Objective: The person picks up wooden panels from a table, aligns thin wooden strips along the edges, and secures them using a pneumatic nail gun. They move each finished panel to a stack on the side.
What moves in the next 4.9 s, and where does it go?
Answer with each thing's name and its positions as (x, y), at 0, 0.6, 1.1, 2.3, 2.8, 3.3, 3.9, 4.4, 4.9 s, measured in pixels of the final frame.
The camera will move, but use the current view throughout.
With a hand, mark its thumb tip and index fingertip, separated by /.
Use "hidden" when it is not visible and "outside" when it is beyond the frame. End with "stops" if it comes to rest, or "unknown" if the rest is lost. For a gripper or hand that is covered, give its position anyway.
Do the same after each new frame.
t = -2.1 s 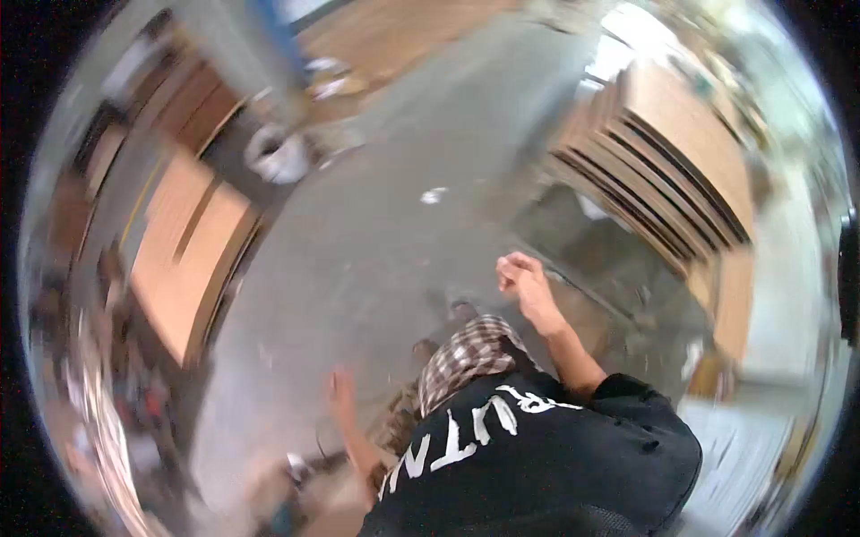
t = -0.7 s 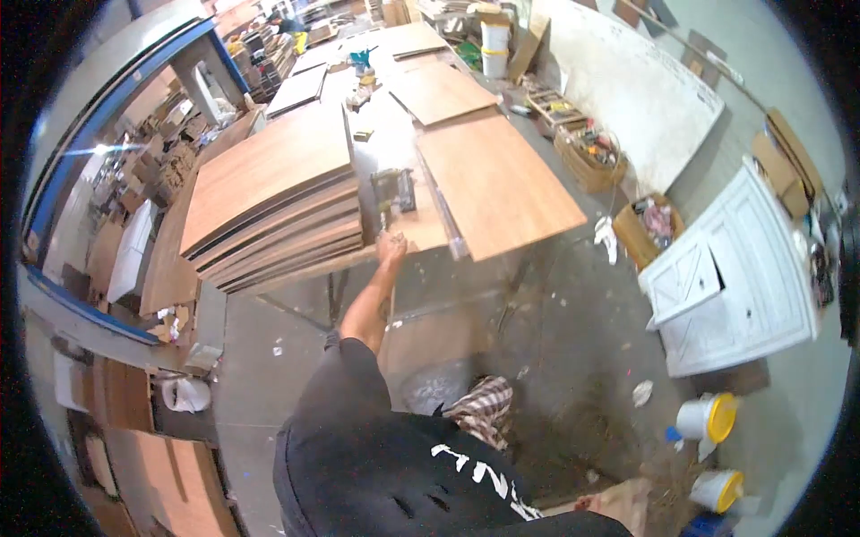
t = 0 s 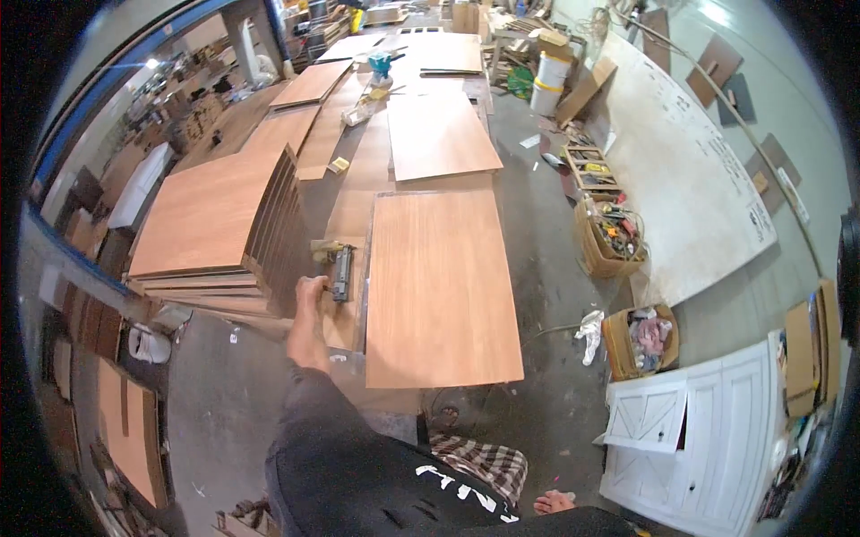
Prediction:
yellow pneumatic nail gun: (335, 266) (444, 326) (659, 245) hidden (644, 40) (572, 23) (517, 17) (506, 11) (489, 22)
yellow air hose: hidden (656, 336) (656, 336) (580, 133) (554, 52) (554, 32) (527, 15) (518, 12) (512, 21)
left hand: (323, 281)/(319, 288) (427, 357)/(414, 363) (647, 285)/(635, 267) (546, 250)/(542, 261) (534, 113)/(532, 117) (531, 42)/(533, 46) (517, 28)/(507, 20) (492, 14)/(484, 19) (485, 32)/(483, 38)
right hand: (556, 490)/(550, 493) (634, 354)/(628, 357) (644, 247)/(639, 240) unknown

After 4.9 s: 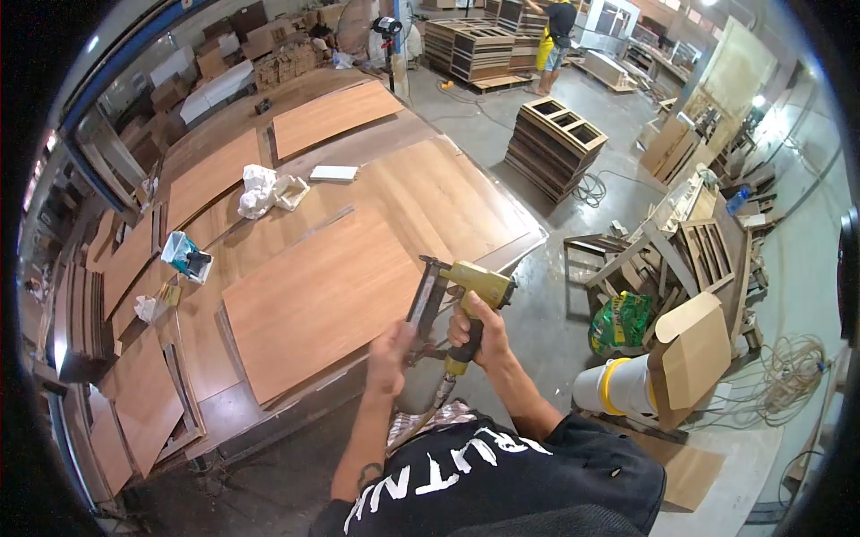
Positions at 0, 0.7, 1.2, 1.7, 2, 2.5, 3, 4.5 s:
yellow pneumatic nail gun: (457, 301) (450, 224) (443, 228) (448, 234) stops
yellow air hose: (421, 422) (437, 344) (508, 286) (503, 299) stops
left hand: (399, 328)/(411, 323) (356, 347)/(352, 349) (269, 415)/(249, 413) (283, 408)/(265, 404) (277, 410)/(267, 407) (271, 412)/(266, 407) (272, 416)/(266, 416) (271, 417)/(264, 414)
right hand: (476, 291)/(459, 300) (450, 213)/(447, 224) (438, 252)/(447, 237) (450, 305)/(454, 290) (445, 308)/(448, 291) (436, 304)/(439, 289) (436, 304)/(437, 294) (432, 295)/(436, 290)

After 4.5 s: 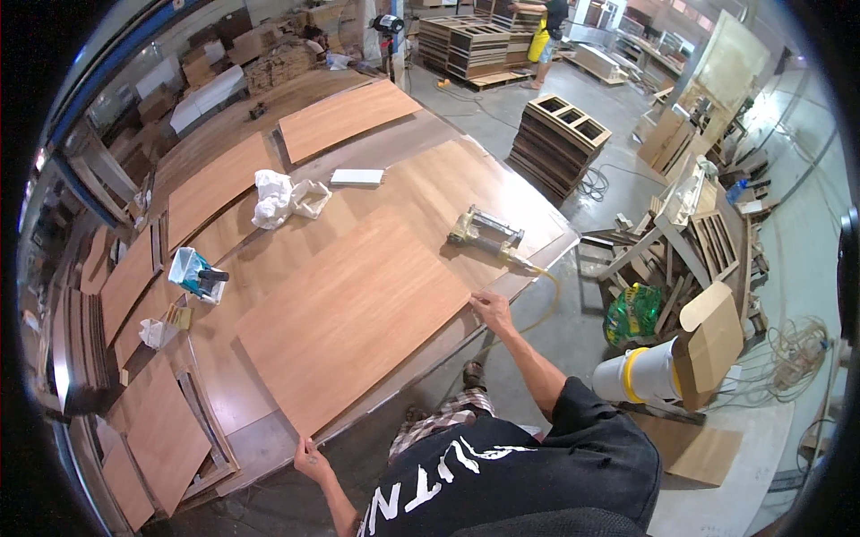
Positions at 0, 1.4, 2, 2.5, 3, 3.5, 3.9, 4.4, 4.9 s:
yellow pneumatic nail gun: (486, 236) (486, 236) (486, 236) (479, 296) (463, 330) (454, 325) (422, 284) (214, 284) (225, 283)
yellow air hose: (552, 302) (552, 302) (552, 302) (500, 380) (515, 388) (529, 391) (436, 371) (279, 318) (283, 315)
light wooden panel: (357, 314) (359, 321) (326, 310) (306, 330) (311, 346) (307, 342) (299, 333) stops
left hand: (308, 440)/(299, 438) (291, 434)/(285, 434) (396, 296)/(379, 276) (381, 302)/(364, 284) (382, 300)/(364, 285) (380, 297)/(365, 283) (259, 336)/(243, 335) (237, 321)/(232, 320) (241, 319)/(237, 315)
right hand: (471, 300)/(473, 294) (477, 309)/(478, 303) (438, 280)/(441, 264) (450, 297)/(458, 295) (435, 334)/(443, 329) (433, 328)/(446, 324) (373, 310)/(389, 286) (186, 313)/(197, 299) (197, 306)/(208, 294)

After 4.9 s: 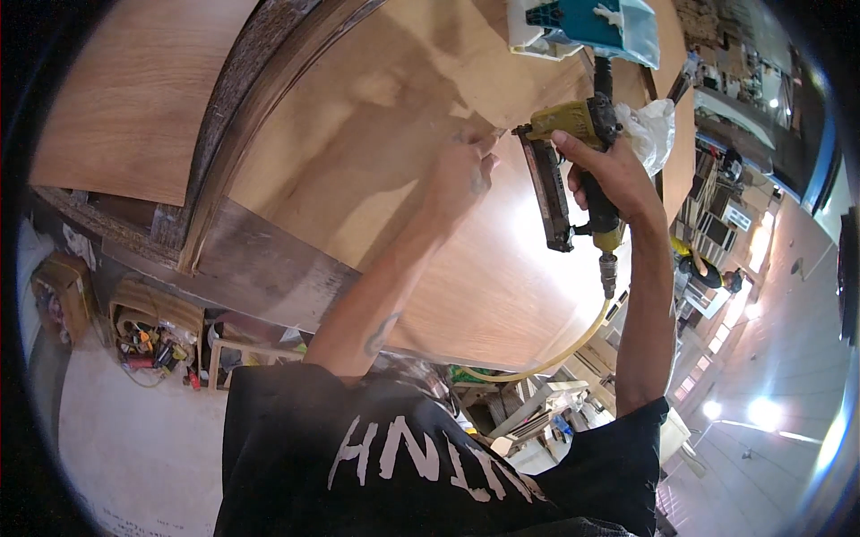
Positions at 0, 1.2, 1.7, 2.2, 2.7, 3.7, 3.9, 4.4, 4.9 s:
yellow pneumatic nail gun: (570, 156) (457, 263) (388, 320) (383, 315) (573, 338) (598, 291) (596, 291) (597, 289) (585, 312)
yellow air hose: (551, 362) (540, 377) (513, 392) (514, 393) (542, 384) (563, 359) (563, 360) (557, 361) (526, 370)
light wooden panel: (497, 268) (488, 330) (486, 359) (480, 370) (488, 293) (528, 318) (524, 316) (514, 306) (496, 285)
left hand: (493, 159)/(494, 139) (373, 303)/(334, 300) (375, 287)/(373, 284) (380, 294)/(378, 290) (495, 315)/(504, 299) (560, 288)/(574, 272) (557, 288)/(571, 272) (544, 290)/(553, 274) (370, 319)/(318, 301)
right hand: (555, 136)/(571, 157) (432, 293)/(443, 266) (367, 345)/(379, 323) (365, 342)/(376, 326) (570, 359)/(572, 349) (604, 297)/(599, 291) (602, 296)/(597, 291) (599, 293)/(594, 294) (516, 351)/(520, 340)

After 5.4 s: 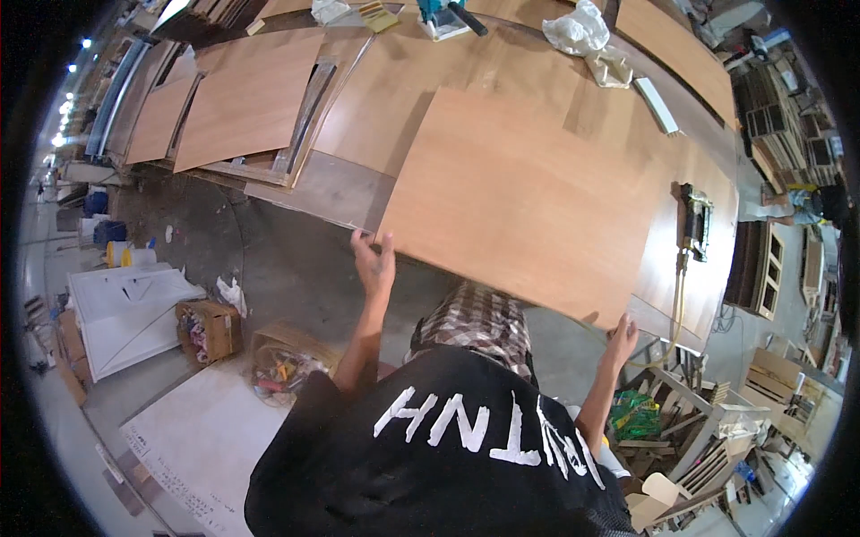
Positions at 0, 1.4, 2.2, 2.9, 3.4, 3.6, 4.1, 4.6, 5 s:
light wooden panel: (521, 204) (251, 170) (155, 60) (156, 23) (176, 3) outside outside stops
left hand: (388, 238)/(355, 231) (191, 169)/(209, 153) (134, 75)/(140, 70) (137, 71)/(146, 62) (147, 51)/(147, 47) (154, 42)/(154, 39) (160, 30)/(161, 27) (155, 48)/(157, 44) (154, 170)/(157, 175)
right hand: (624, 315)/(626, 316) (383, 296)/(411, 275) (172, 101)/(181, 95) (158, 55)/(175, 43) (203, 13)/(214, 8) (213, 2)/outside outside (207, 6)/outside (224, 245)/(234, 237)

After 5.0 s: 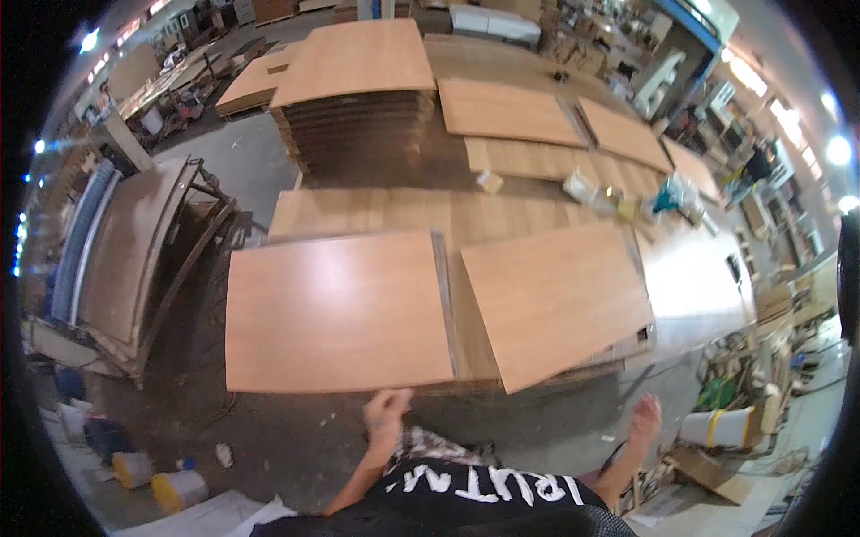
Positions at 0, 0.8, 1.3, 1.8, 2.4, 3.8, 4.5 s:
yellow pneumatic nail gun: (735, 268) (735, 268) (735, 268) (727, 273) (696, 297) stops
yellow air hose: hidden hidden (754, 314) (739, 324) (700, 353) (697, 371) (697, 371)
left hand: (405, 390)/(405, 396) (630, 362)/(625, 365) (648, 321)/(645, 332) (694, 344)/(688, 355) (609, 366)/(605, 365) (462, 373)/(444, 361) (468, 374)/(455, 366)
right hand: (651, 403)/(648, 394) (684, 401)/(679, 396) (718, 320)/(720, 319) (716, 276)/(718, 275) (680, 302)/(684, 298) (637, 341)/(640, 330) (638, 351)/(642, 339)

